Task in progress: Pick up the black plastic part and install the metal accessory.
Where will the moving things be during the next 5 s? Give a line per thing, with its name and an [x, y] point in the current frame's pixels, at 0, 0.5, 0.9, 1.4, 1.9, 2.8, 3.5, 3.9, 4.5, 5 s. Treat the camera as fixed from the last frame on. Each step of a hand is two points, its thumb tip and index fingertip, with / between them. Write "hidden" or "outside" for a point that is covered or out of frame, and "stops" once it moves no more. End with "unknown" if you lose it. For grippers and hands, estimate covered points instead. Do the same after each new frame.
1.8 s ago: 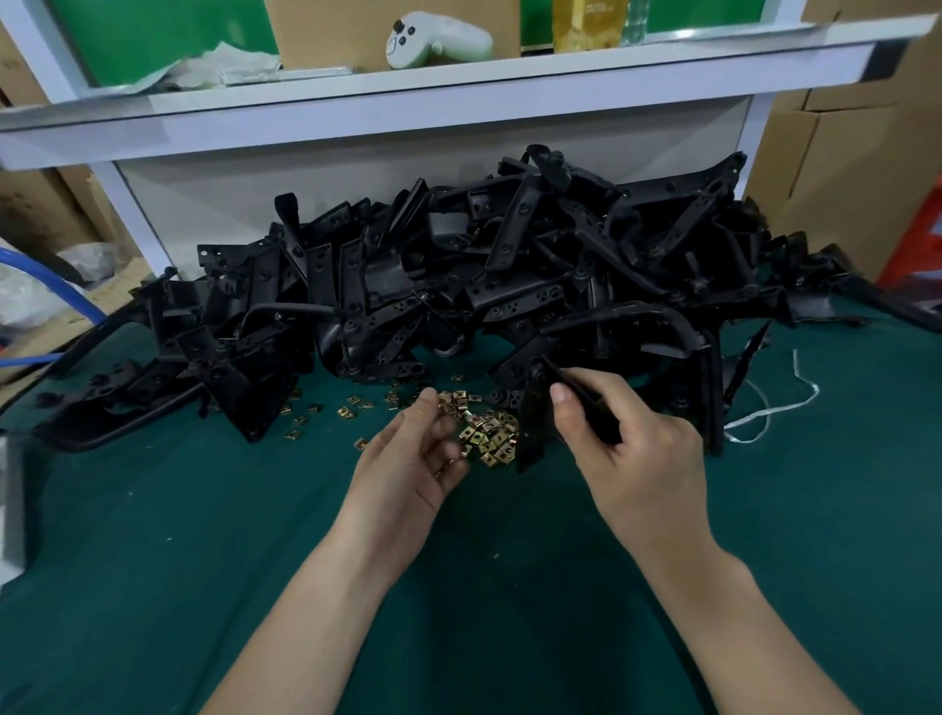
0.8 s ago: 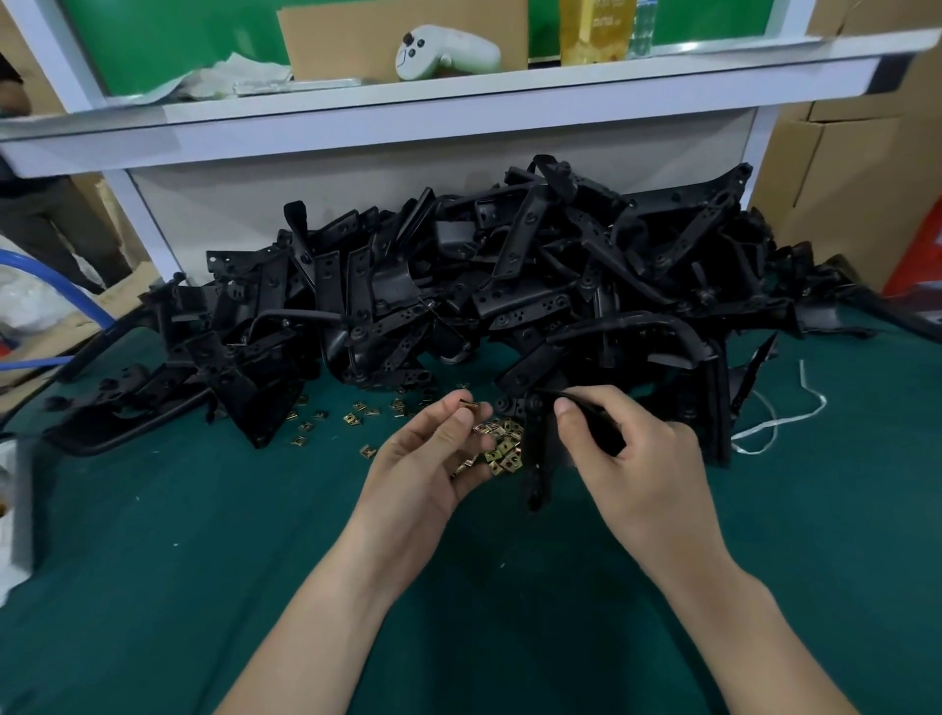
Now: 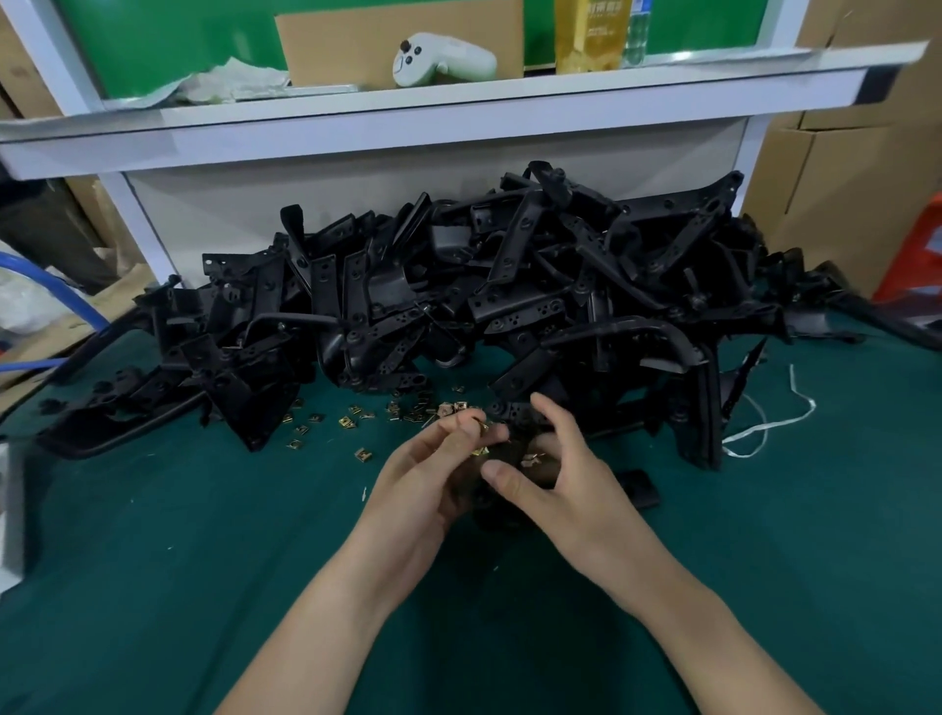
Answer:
black plastic bracket: [515, 484] [518, 450] [517, 447] [515, 450] [510, 454] [501, 458] [497, 465] [497, 463] [503, 459] [507, 448]
brass clip nut: [483, 426] [456, 416] [484, 433] [488, 427] [483, 429] [462, 425] [489, 438] [488, 437] [496, 443] [500, 431]
left hand: [479, 421]/[494, 418] [449, 429]/[459, 411] [473, 437]/[486, 428] [477, 432]/[493, 416] [471, 421]/[482, 433] [447, 413]/[465, 419] [473, 424]/[485, 431] [474, 425]/[484, 434] [483, 432]/[493, 437] [515, 452]/[503, 431]
right hand: [489, 470]/[524, 386] [497, 459]/[535, 374] [497, 454]/[542, 375] [492, 462]/[541, 371] [489, 473]/[520, 378] [496, 464]/[522, 379] [485, 480]/[512, 378] [488, 480]/[514, 376] [484, 476]/[518, 379] [518, 455]/[531, 376]

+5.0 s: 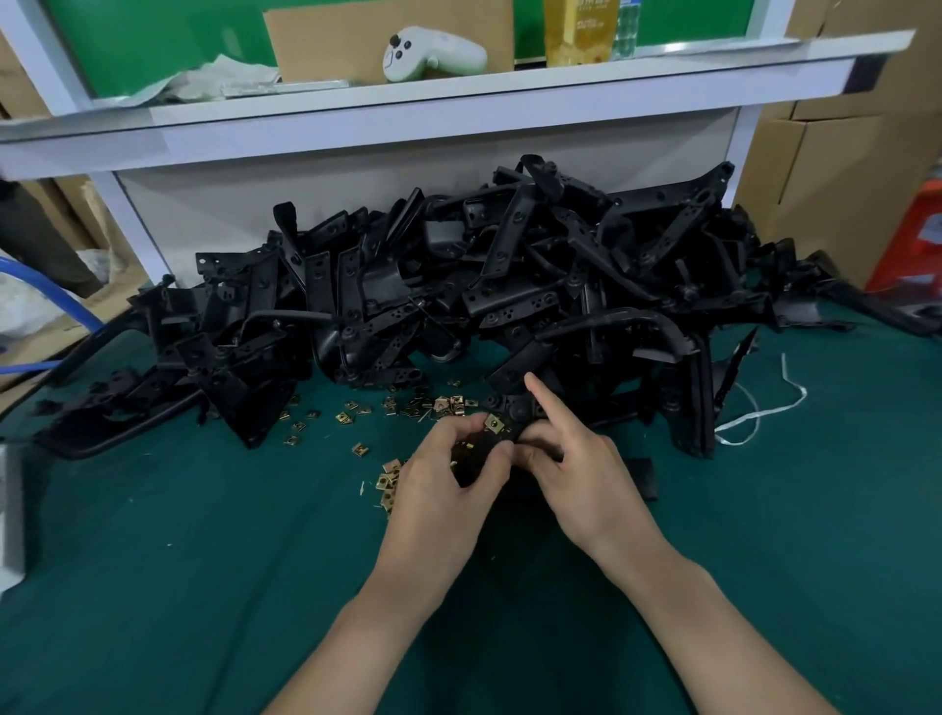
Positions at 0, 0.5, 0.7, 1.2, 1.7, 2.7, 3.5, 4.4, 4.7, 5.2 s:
black plastic bracket: [502, 439] [510, 439] [512, 439] [498, 451] [522, 443] stops
brass clip nut: [495, 423] [499, 428] [501, 430] [501, 429] [529, 413] stops
brass clip nut: hidden hidden hidden hidden hidden [442, 409] [450, 410] [459, 418] [458, 417] [453, 410]
left hand: [509, 443]/[498, 422] [507, 447]/[501, 431] [505, 448]/[502, 433] [453, 420]/[460, 409] [453, 458]/[443, 446] [431, 416]/[443, 392] [439, 413]/[450, 398] [451, 426]/[459, 410] [450, 427]/[457, 411] [438, 416]/[452, 400]
right hand: [514, 447]/[525, 368] [512, 446]/[520, 371] [512, 446]/[517, 370] [510, 445]/[514, 372] [533, 427]/[551, 360] stops

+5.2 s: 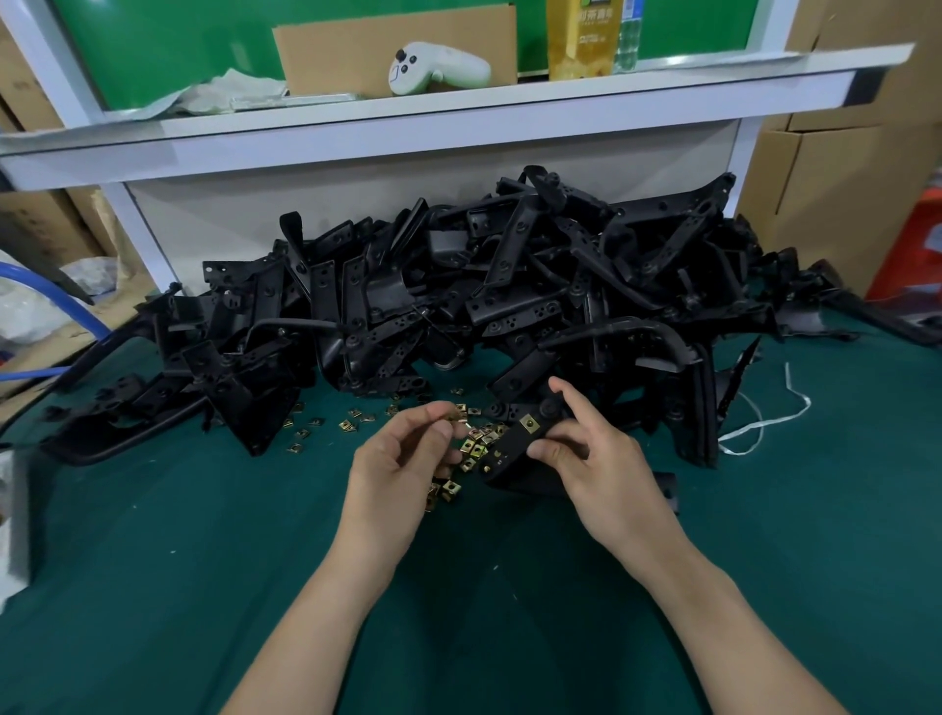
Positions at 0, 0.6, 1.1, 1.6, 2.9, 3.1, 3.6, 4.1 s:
brass clip nut: [456, 419] [408, 401] [405, 396] [430, 408] [481, 445] stops
left hand: [441, 425]/[455, 408] [415, 415]/[428, 399] [405, 405]/[412, 398] [417, 409]/[432, 407] [471, 439]/[487, 438] [469, 439]/[488, 438] [474, 440]/[482, 439] [471, 436]/[476, 445]
right hand: [531, 437]/[550, 372] [530, 438]/[549, 371] [530, 437]/[548, 371] [530, 437]/[550, 371] [520, 447]/[533, 374] [523, 445]/[537, 374] [522, 444]/[536, 374] [519, 447]/[530, 382]

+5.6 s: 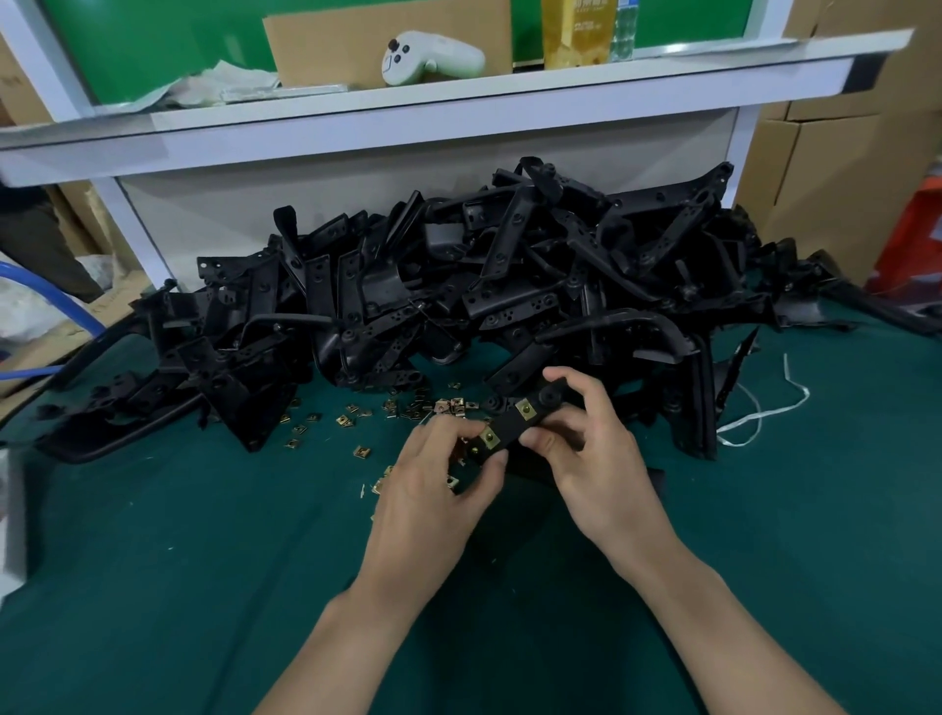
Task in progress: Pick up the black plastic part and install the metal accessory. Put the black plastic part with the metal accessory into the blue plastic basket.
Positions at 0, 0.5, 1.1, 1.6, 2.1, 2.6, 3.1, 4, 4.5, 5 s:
black plastic bracket: [514, 433] [511, 425] [518, 369] [510, 414] [508, 459] [509, 464] [542, 474] [647, 418] [753, 488] outside
brass clip nut: [525, 408] [525, 401] [486, 452] [530, 400] [525, 409] [526, 421] [560, 426] [684, 431] [785, 436] outside
brass clip nut: [490, 438] [480, 418] [444, 427] [473, 419] [475, 417] [476, 428] [504, 442] [613, 452] [700, 459] outside
left hand: [501, 458]/[485, 438] [494, 441]/[480, 402] [439, 436]/[431, 405] [480, 428]/[465, 397] [484, 432]/[475, 401] [480, 440]/[482, 416] [516, 468]/[496, 409] [592, 495]/[634, 508] [722, 509]/[726, 449] outside
right hand: [522, 428]/[541, 371] [513, 422]/[550, 378] [513, 457]/[513, 450] [536, 410]/[543, 387] [502, 433]/[517, 391] [510, 440]/[514, 411] [533, 445]/[542, 404] [662, 485]/[687, 481] [764, 441]/[755, 390] outside

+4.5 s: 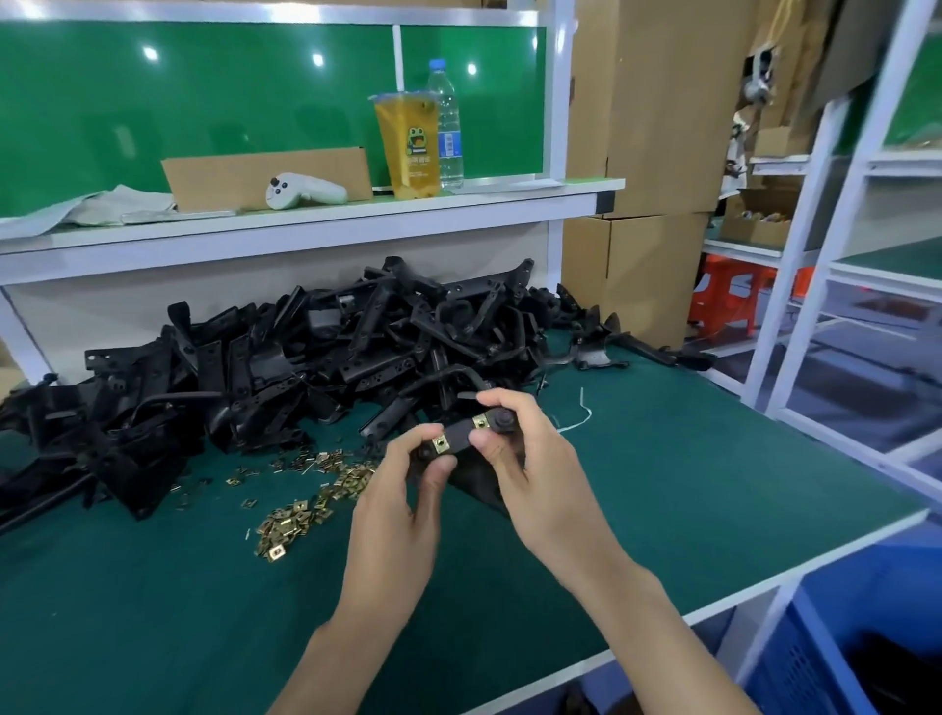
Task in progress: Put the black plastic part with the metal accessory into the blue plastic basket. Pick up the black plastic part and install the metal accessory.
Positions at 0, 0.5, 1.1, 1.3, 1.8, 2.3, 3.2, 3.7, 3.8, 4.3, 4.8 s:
black plastic bracket: [468, 454] [692, 473] hidden hidden hidden hidden hidden hidden hidden hidden hidden
brass clip nut: [481, 423] [709, 439] hidden hidden hidden hidden hidden hidden hidden hidden hidden
brass clip nut: [440, 442] [664, 448] hidden hidden hidden hidden hidden hidden hidden hidden hidden
black plastic bracket: hidden hidden hidden [409, 446] [409, 446] [405, 440] [404, 502] [403, 512] [402, 510] [415, 468] [415, 456]
brass clip nut: hidden hidden hidden hidden hidden hidden [329, 463] [342, 457] [334, 451] [337, 448] [344, 452]
left hand: [448, 467]/[447, 433] [661, 457]/[677, 450] [688, 479]/[680, 436] [496, 488]/[473, 444] [362, 493]/[326, 449] [352, 477]/[347, 467] [318, 469]/[333, 460] [331, 461]/[350, 455] [326, 455]/[346, 455] [331, 447]/[344, 453] [341, 454]/[349, 453]
right hand: [476, 428]/[472, 401] [695, 447]/[695, 425] [748, 467]/[764, 419] [543, 466]/[554, 422] [383, 466]/[400, 429] [374, 430]/[387, 419] [375, 446]/[386, 479] [376, 452]/[389, 482] [378, 451]/[386, 481] [389, 414]/[373, 428] [365, 432]/[377, 404]

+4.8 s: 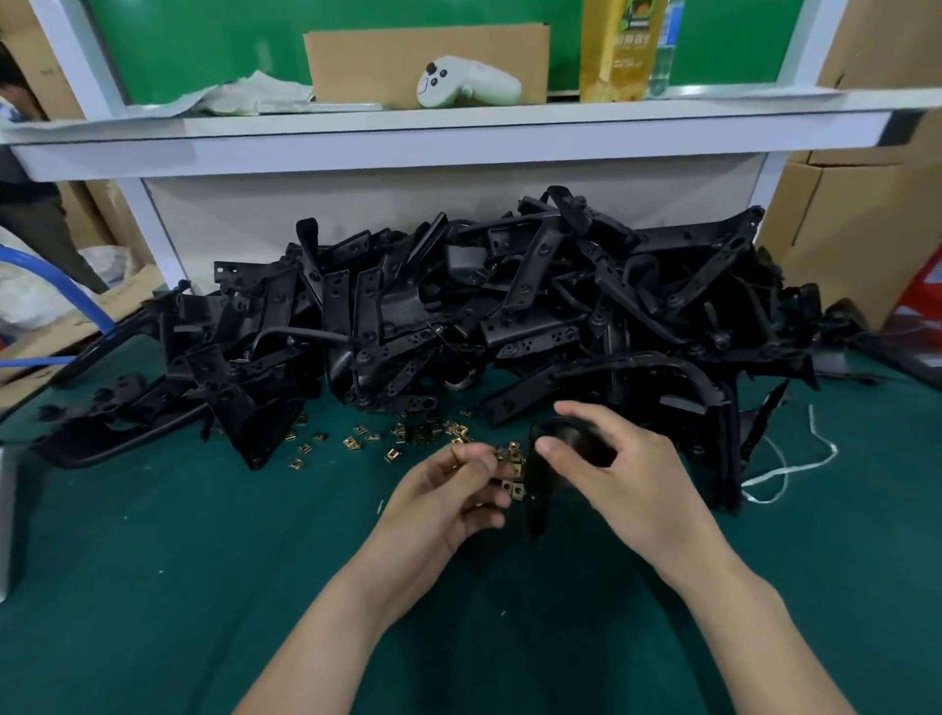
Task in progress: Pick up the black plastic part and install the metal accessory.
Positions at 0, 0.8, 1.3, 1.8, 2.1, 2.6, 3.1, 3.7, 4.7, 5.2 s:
black plastic bracket: [567, 460] [524, 518] [540, 523] [547, 513] stops
brass clip nut: [499, 456] [492, 455] [497, 457] [496, 459] [502, 467] [500, 465] [453, 433] [439, 426] [428, 432] [443, 431]
left hand: [496, 459]/[503, 457] [492, 456]/[507, 457] [491, 456]/[499, 455] [493, 463]/[497, 459] [501, 480]/[502, 462] [498, 479]/[506, 453] [456, 437]/[472, 431] [441, 433]/[454, 426] [445, 442]/[442, 424] [454, 441]/[453, 427]
right hand: [542, 442]/[549, 395] [549, 448]/[547, 442] [543, 450]/[520, 442] [558, 443]/[542, 436] stops

